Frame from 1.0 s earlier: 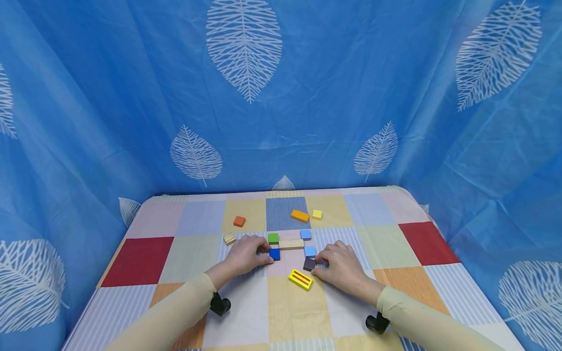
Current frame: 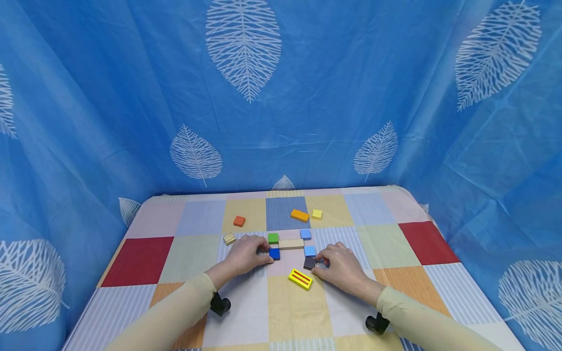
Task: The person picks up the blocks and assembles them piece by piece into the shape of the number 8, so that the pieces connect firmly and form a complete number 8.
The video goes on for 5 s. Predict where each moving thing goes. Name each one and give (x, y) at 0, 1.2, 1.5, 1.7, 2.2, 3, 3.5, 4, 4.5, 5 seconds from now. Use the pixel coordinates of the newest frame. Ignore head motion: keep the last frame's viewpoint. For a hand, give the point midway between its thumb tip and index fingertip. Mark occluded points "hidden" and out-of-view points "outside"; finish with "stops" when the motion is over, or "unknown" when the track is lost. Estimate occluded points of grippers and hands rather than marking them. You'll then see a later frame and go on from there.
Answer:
small plain wooden block: (229, 239) (229, 239) (229, 239) (229, 239) (229, 239) (230, 239) (230, 240) (230, 240) (232, 241) (238, 249)
left hand: (273, 257) (272, 256) (253, 243) (239, 237) (227, 238) (226, 243) (226, 243) (226, 243) (227, 245) (236, 253)

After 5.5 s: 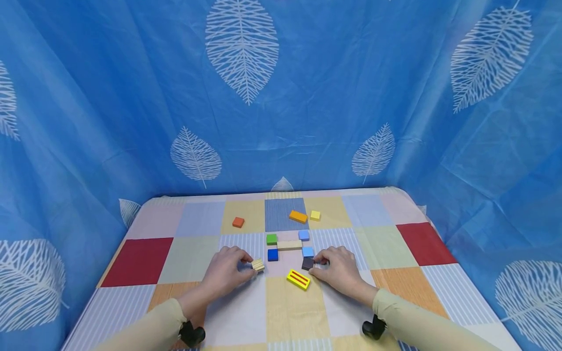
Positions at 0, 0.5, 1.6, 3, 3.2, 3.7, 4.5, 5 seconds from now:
small plain wooden block: (257, 265) (273, 272) (277, 267) stops
left hand: (255, 269) (270, 277) (275, 274) stops

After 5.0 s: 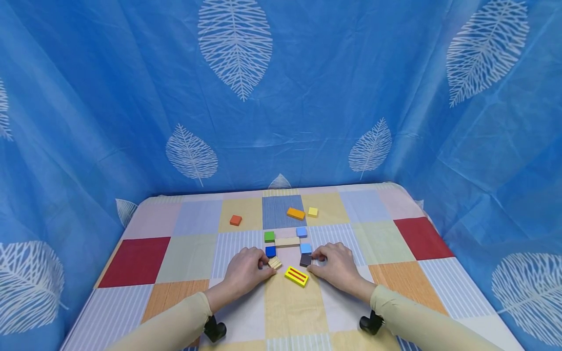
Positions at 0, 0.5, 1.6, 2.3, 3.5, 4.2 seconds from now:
right hand: (312, 265) (319, 263) (304, 280) (300, 273) stops

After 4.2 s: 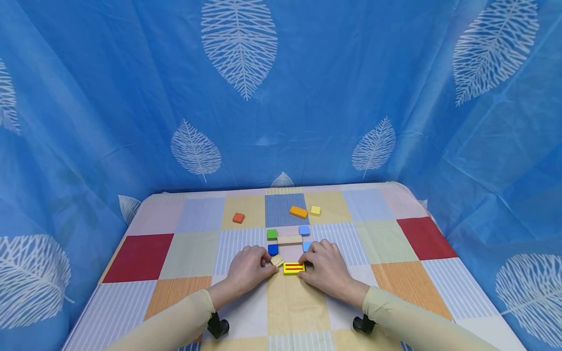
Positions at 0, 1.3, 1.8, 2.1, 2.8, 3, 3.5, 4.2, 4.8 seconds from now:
right hand: (301, 271) (301, 270) (301, 271) (301, 269) (313, 242) (315, 238) (322, 227) (324, 222) (323, 219)

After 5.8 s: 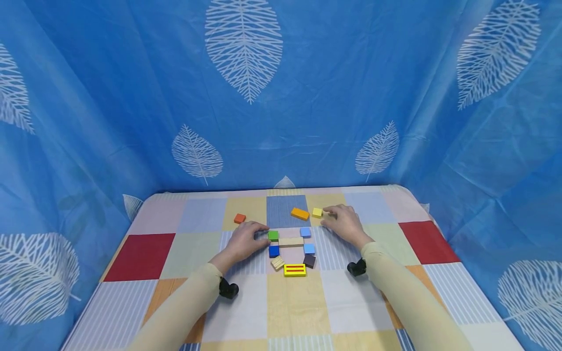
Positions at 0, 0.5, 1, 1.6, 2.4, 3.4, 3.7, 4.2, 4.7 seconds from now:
small yellow square block: (317, 212) (318, 212) (318, 213) (318, 212) (317, 212) (315, 217) (314, 221) (312, 222) (308, 221)
right hand: (325, 216) (324, 215) (324, 214) (324, 214) (323, 214) (320, 218) (319, 222) (317, 223) (314, 221)

